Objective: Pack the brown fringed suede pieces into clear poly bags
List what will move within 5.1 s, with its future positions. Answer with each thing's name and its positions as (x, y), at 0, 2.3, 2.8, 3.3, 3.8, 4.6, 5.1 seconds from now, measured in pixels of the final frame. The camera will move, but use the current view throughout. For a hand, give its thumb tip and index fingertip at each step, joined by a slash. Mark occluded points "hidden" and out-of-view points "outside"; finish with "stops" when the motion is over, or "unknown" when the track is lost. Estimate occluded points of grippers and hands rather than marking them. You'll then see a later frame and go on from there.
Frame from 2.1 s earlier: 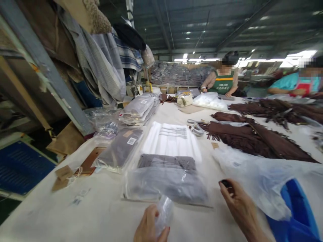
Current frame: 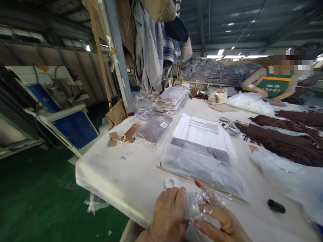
thick clear tape roll: hidden hidden hidden (170, 207) (152, 205) (163, 212) (169, 216)
thin whitish tape roll: (171, 182) (171, 182) (171, 182) (171, 182) (170, 185) (181, 214) (185, 209)
clear plastic sleeve of tape rolls: (198, 204) (135, 118) stops
left hand: (178, 213)/(186, 191) (140, 120)/(134, 114) (187, 206)/(187, 184) (176, 218)/(169, 198) (149, 201)/(156, 194) (180, 221)/(177, 218) (187, 221)/(184, 221)

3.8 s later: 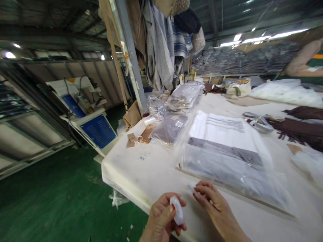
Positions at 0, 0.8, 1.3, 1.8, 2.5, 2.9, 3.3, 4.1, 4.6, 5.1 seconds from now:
thick clear tape roll: (177, 210) (191, 220) (198, 226) (200, 227) (199, 225) stops
thin whitish tape roll: (193, 189) (210, 224) (215, 219) (215, 221) (215, 217) (214, 214) (213, 214) (215, 223) stops
left hand: (174, 206)/(179, 198) (213, 233)/(206, 227) (222, 236)/(216, 232) (225, 235)/(217, 233) (223, 231)/(215, 221) (218, 226)/(214, 219) (221, 227)/(213, 221) (220, 230)/(211, 221) stops
right hand: (197, 194)/(194, 196) (226, 228)/(218, 237) unknown

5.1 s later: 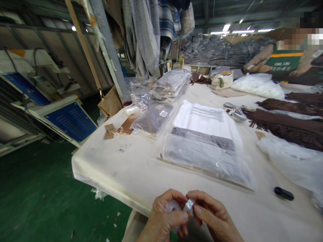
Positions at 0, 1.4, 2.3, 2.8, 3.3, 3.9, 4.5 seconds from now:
thin whitish tape roll: (188, 206) (187, 205) (186, 204) (183, 208) (184, 206) (184, 204) (186, 200)
left hand: (190, 214)/(185, 204) (189, 212)/(190, 212) (188, 211)/(190, 210) (182, 208)/(188, 210) (181, 206)/(187, 207) (180, 204)/(185, 206) (182, 200)/(186, 203)
right hand: (196, 208)/(188, 199) (191, 205)/(191, 201) (190, 200)/(192, 201) (194, 207)/(188, 202) (196, 212)/(188, 212) (196, 207)/(186, 203) (197, 204)/(188, 207)

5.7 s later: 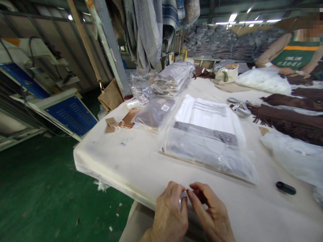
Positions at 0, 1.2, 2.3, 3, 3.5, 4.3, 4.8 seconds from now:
thick clear tape roll: hidden hidden hidden hidden hidden (171, 195) (182, 195)
thin whitish tape roll: (183, 196) (187, 194) (189, 193) (188, 195) (191, 195) (191, 182) (192, 177)
left hand: (180, 195)/(186, 197) (181, 196)/(187, 197) (184, 199)/(195, 195) (183, 203)/(196, 193) (186, 199)/(190, 194) (180, 188)/(181, 181) (176, 180)/(181, 176)
right hand: (192, 194)/(190, 190) (197, 199)/(190, 193) (199, 192)/(194, 189) (199, 188)/(196, 190) (195, 188)/(195, 196) (200, 186)/(192, 173) (191, 207)/(186, 191)

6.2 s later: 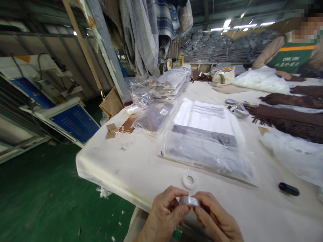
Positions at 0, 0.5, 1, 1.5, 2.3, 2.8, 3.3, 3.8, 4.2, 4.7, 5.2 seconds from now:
thick clear tape roll: (189, 201) (191, 204) (192, 202) (192, 202) (193, 206) (194, 209) (193, 206) (189, 206) (188, 211) stops
left hand: (190, 207)/(188, 200) (194, 208)/(193, 208) (196, 207)/(194, 207) (195, 204)/(194, 207) (196, 210)/(195, 208) (193, 214)/(198, 215) (189, 210)/(196, 209) (187, 212)/(191, 212) (186, 216)/(191, 219) (184, 215)/(189, 219) (187, 212)/(190, 218)

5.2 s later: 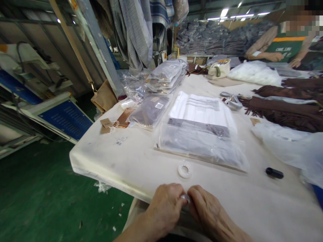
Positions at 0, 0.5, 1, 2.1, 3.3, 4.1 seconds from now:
thick clear tape roll: (185, 198) (187, 194) (187, 191) (181, 201) (186, 204) (188, 203)
left hand: (182, 198)/(185, 203) (184, 205)/(183, 192) (181, 197)/(187, 197) (183, 210)/(179, 205) (189, 198)/(193, 205) (192, 189)/(194, 190)
right hand: (193, 199)/(189, 204) (191, 190)/(193, 197) (192, 192)/(193, 197) (192, 191)/(192, 198) (192, 190)/(190, 196) (196, 194)/(187, 193)

